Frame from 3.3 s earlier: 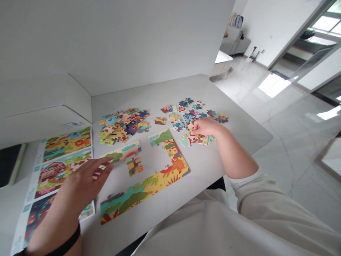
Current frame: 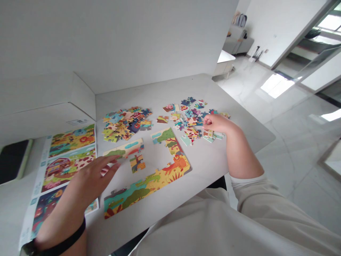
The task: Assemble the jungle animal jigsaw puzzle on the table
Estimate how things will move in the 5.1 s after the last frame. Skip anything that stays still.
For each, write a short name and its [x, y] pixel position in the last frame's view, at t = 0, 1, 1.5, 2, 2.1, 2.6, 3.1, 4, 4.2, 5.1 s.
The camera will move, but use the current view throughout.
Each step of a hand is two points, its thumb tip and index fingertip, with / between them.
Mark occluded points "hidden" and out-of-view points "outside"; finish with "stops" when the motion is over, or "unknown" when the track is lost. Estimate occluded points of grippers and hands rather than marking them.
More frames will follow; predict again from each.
left hand: [116, 164]/[119, 157] [116, 165]/[120, 158] [117, 164]/[119, 158] [115, 162]/[118, 157] [115, 162]/[118, 157] [106, 160]/[111, 155] [99, 161]/[104, 156] [124, 162]/[131, 159] [128, 161]/[135, 159] [104, 141]/[105, 138]
right hand: [202, 129]/[204, 127] [199, 130]/[198, 128] [201, 126]/[201, 125] [188, 139]/[189, 136] [189, 137]/[190, 135] [185, 130]/[181, 127] [167, 130]/[163, 127] [160, 138]/[157, 138] [159, 138]/[156, 139] [150, 127]/[147, 122]

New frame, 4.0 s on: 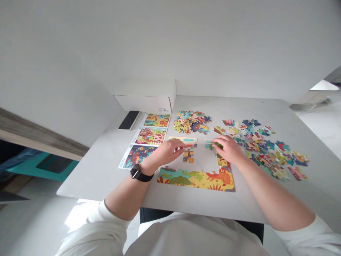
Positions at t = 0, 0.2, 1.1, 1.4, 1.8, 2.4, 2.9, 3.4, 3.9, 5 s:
yellow-green puzzle piece: hidden hidden hidden hidden hidden [177, 126] [177, 125] [176, 125] [174, 119] [196, 129]
left hand: [183, 149]/[187, 149] [188, 150]/[191, 151] [173, 128]/[174, 126] [177, 126]/[175, 121] [177, 128]/[176, 120] [175, 128]/[177, 120] [174, 126]/[175, 122] [173, 126]/[175, 121] [171, 120]/[172, 119] [193, 130]/[189, 131]
right hand: [213, 144]/[210, 144] [213, 144]/[209, 143] [206, 131]/[205, 126] [205, 134]/[207, 127] [205, 132]/[206, 126] [204, 128]/[206, 120] [205, 127]/[207, 122] [203, 128]/[203, 123] [205, 126]/[208, 119] [198, 124]/[198, 124]

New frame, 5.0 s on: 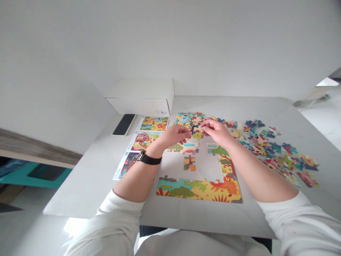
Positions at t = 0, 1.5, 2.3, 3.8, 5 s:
joined orange and yellow puzzle pieces: [190, 163] [190, 163] [190, 163] [190, 163] [177, 164]
yellow puzzle piece with red and dark markings: hidden hidden [177, 133] [204, 161] [200, 160]
yellow-green puzzle piece: [198, 134] [205, 131] hidden hidden hidden
left hand: [194, 135]/[190, 136] [180, 131]/[180, 133] [185, 124]/[181, 127] [183, 159]/[185, 154] [174, 167]/[177, 158]
right hand: [199, 128]/[200, 127] [209, 130]/[206, 126] [200, 132]/[197, 128] [208, 164]/[200, 155] [206, 164]/[200, 154]

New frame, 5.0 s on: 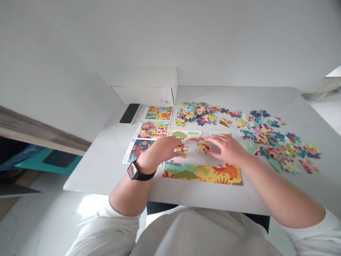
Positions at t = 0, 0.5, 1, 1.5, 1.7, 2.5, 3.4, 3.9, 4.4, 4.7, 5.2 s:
joined orange and yellow puzzle pieces: [181, 151] [172, 150] stops
yellow puzzle piece with red and dark markings: [204, 146] [204, 146] [204, 147] [201, 151] [197, 154] [197, 146] stops
left hand: [178, 153]/[181, 146] [168, 153]/[171, 145] [182, 144]/[181, 141] [195, 152]/[194, 152] [190, 153]/[191, 154] [191, 146]/[189, 146] [192, 152]/[195, 147] stops
right hand: [208, 150]/[203, 141] [208, 150]/[203, 140] [207, 151]/[202, 138] [205, 157]/[199, 143] [204, 158]/[198, 143] [206, 153]/[202, 148] [206, 153]/[201, 147] [206, 153]/[201, 148] [206, 154]/[201, 149] stops

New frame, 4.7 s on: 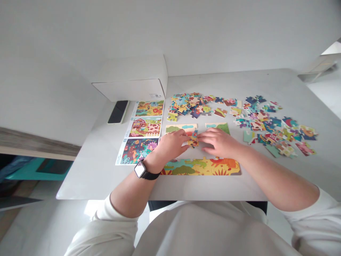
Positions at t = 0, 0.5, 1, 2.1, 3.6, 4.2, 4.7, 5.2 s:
left hand: [188, 145]/[191, 141] [189, 145]/[191, 140] [189, 145]/[192, 137] [177, 133]/[180, 130] [175, 119]/[176, 120] [176, 115]/[178, 106] [181, 116]/[185, 111] [190, 122]/[192, 116]
right hand: [202, 148]/[195, 143] [202, 148]/[195, 144] [202, 144]/[193, 139] [199, 151]/[193, 141] [214, 119]/[210, 116] [206, 120]/[203, 116] [206, 115]/[203, 113] [212, 109]/[211, 109]

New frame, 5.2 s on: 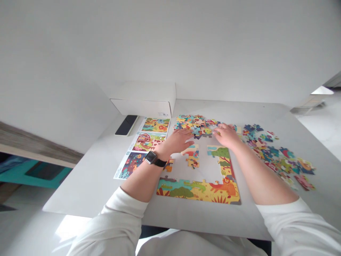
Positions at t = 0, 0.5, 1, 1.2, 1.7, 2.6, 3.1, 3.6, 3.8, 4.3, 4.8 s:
orange animal puzzle piece: hidden hidden hidden hidden [188, 116] [188, 113] [199, 142] [197, 155] [196, 150] [195, 150] [188, 154]
left hand: [192, 142]/[195, 137] [181, 133]/[185, 132] [181, 133]/[185, 132] [181, 128]/[184, 125] [189, 120]/[189, 119] [188, 121]/[182, 120] [194, 149]/[189, 149] [193, 153]/[189, 154] [192, 152]/[187, 152] [189, 150]/[186, 150] [184, 161]/[188, 151]
right hand: [213, 132]/[212, 131] [202, 141]/[197, 138] [205, 139]/[203, 136] [206, 138]/[204, 135] [207, 137]/[204, 134] [206, 134]/[203, 130] [203, 144]/[204, 145] [201, 150]/[200, 151] [204, 149]/[201, 143] [200, 157]/[198, 143] [198, 160]/[196, 146]

